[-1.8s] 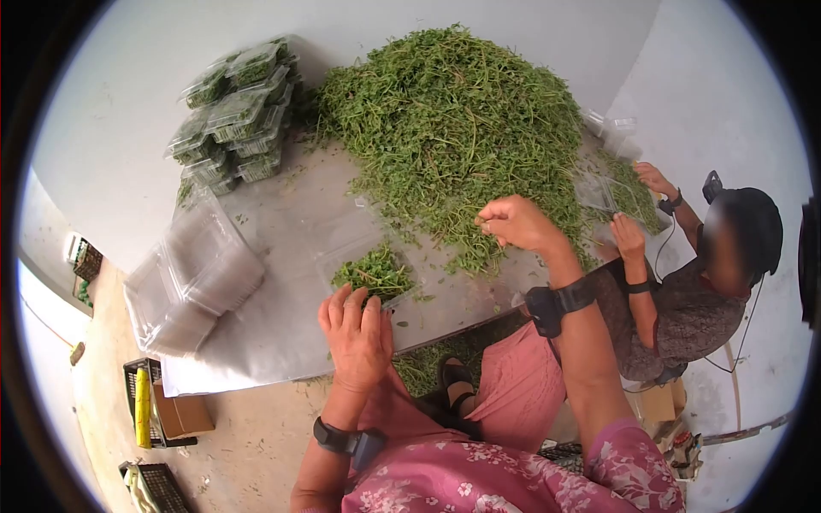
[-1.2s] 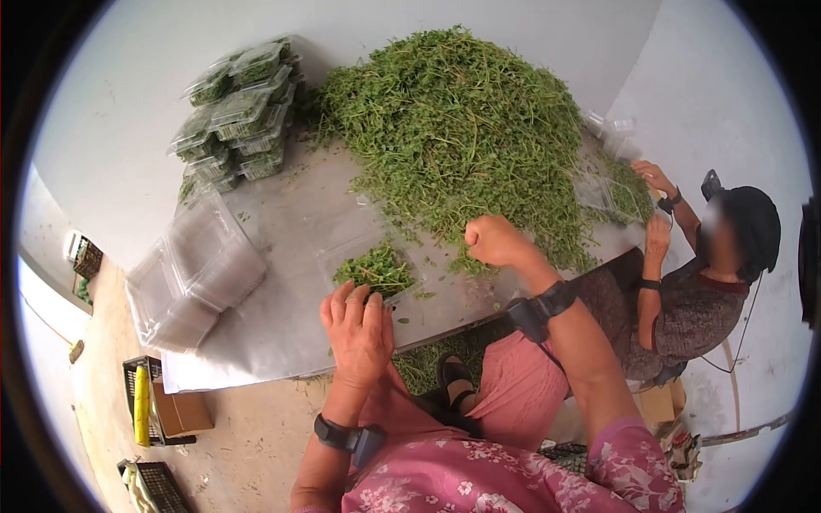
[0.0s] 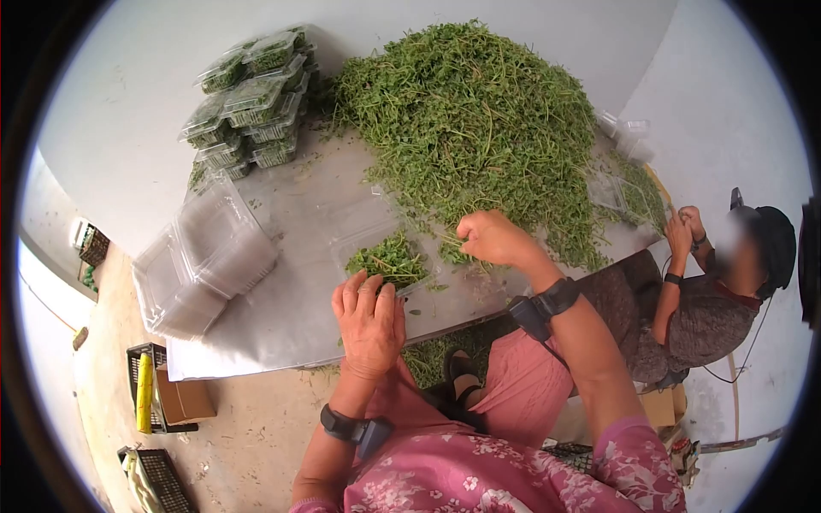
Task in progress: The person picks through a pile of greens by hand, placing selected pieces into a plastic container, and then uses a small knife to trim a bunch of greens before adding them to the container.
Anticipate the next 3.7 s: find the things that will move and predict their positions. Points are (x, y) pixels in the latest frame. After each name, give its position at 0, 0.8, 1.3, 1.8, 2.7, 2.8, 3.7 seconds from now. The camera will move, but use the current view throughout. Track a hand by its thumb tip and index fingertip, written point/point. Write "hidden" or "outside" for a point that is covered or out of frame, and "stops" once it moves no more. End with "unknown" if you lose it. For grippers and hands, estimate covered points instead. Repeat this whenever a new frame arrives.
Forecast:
right hand: (465, 248)/(465, 240) (471, 259)/(471, 255) (463, 210)/(470, 206) (431, 226)/(428, 215) (489, 205)/(493, 206) (485, 207)/(487, 207) (487, 198)/(476, 193)

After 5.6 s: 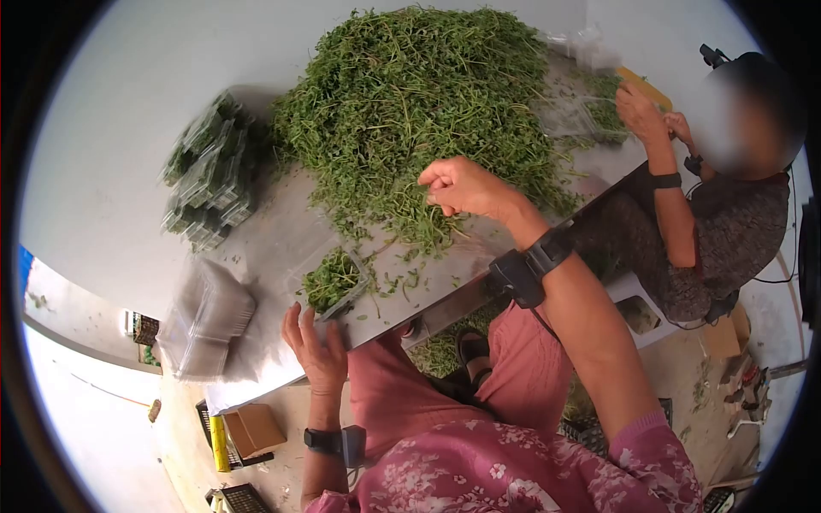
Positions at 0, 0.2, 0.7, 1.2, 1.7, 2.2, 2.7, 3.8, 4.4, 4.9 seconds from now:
small bunch of green sprigs: hidden hidden hidden (433, 210) (436, 208) (418, 209) (418, 181) (436, 235) (420, 244) (414, 196)
right hand: (431, 198)/(421, 188) (431, 195)/(425, 186) (446, 200)/(446, 192) (432, 218)/(433, 213) (437, 218)/(437, 212) (414, 220)/(439, 214) (412, 192)/(421, 200) (439, 242)/(437, 237) (425, 254)/(421, 244) (409, 213)/(418, 206)

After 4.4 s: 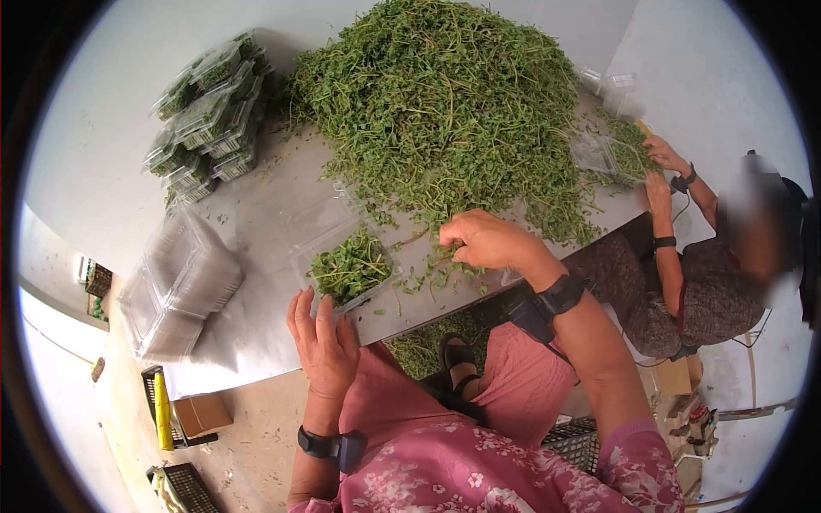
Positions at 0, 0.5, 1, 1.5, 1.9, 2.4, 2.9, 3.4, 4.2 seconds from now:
small bunch of green sprigs: (453, 244) (468, 195) (358, 244) hidden hidden hidden hidden hidden hidden
left hand: (338, 319)/(327, 296) (339, 318)/(327, 296) (341, 320)/(327, 298) (354, 327)/(332, 300) (378, 314)/(345, 281) (364, 315)/(338, 277) (361, 317)/(347, 285) (362, 321)/(348, 289) (356, 317)/(336, 289)
right hand: (457, 255)/(454, 244) (458, 211)/(469, 206) (365, 245)/(350, 228) (424, 203)/(420, 196) (482, 201)/(481, 199) (468, 215)/(460, 202) (463, 208)/(462, 199) (464, 212)/(467, 204) (377, 245)/(374, 235)

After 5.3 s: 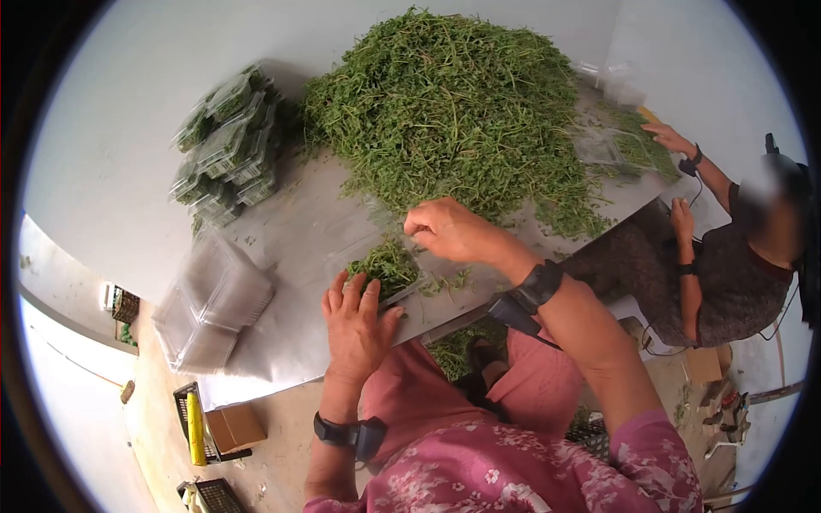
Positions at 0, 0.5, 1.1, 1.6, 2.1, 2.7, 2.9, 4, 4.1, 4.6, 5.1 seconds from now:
left hand: (396, 312)/(375, 281) (382, 311)/(362, 286) (391, 316)/(375, 282) (387, 319)/(374, 286) (388, 318)/(374, 286) (385, 315)/(364, 289) (383, 314)/(362, 289) (374, 314)/(365, 294) stops
right hand: (419, 236)/(412, 231) (456, 203)/(457, 201) (480, 193)/(479, 190) (474, 204)/(475, 196) (479, 191)/(484, 191) (488, 192)/(486, 190) (488, 200)/(483, 197) (485, 216)/(493, 213) (484, 215)/(495, 213) (481, 213)/(483, 209) (479, 213)/(481, 210)

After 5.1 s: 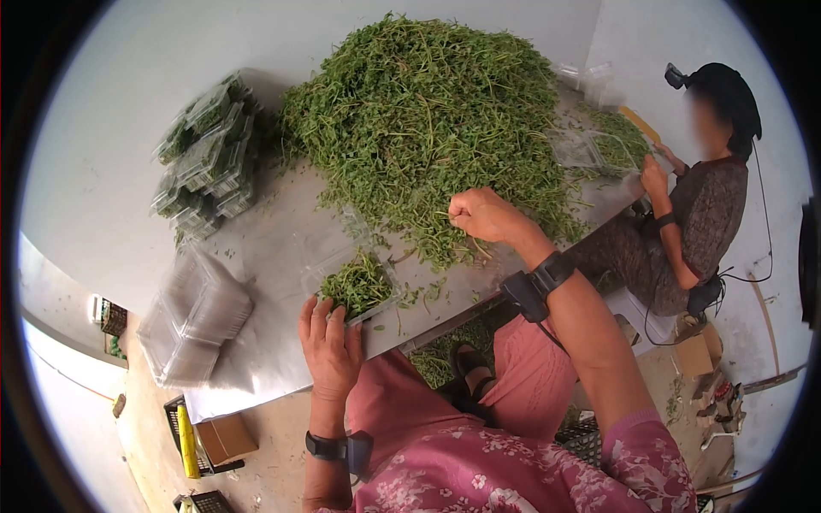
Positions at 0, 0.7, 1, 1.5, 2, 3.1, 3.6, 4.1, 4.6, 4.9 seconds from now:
right hand: (455, 221)/(456, 218) (442, 213)/(445, 211) (461, 195)/(464, 192) (482, 221)/(487, 216) (472, 203)/(474, 207) (415, 204)/(415, 200) (442, 197)/(445, 195) (431, 233)/(427, 213) (435, 237)/(427, 221) (437, 230)/(426, 222)

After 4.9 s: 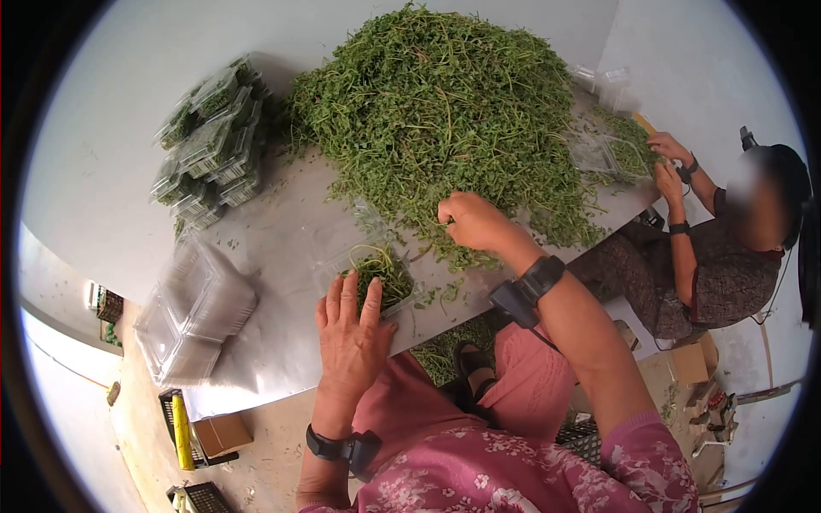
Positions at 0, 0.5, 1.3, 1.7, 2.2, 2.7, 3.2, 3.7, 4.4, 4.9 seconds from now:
left hand: (387, 328)/(376, 279) (385, 327)/(370, 285) (375, 327)/(359, 293) (371, 325)/(359, 294) (368, 326)/(361, 304) (368, 326)/(361, 304) unknown
right hand: (455, 228)/(443, 219) (449, 218)/(446, 211) (438, 227)/(440, 221) (435, 232)/(439, 227) (435, 234)/(439, 227) (437, 227)/(439, 222) (443, 213)/(437, 200) (436, 231)/(432, 218) (462, 225)/(474, 219) (473, 248)/(477, 236)

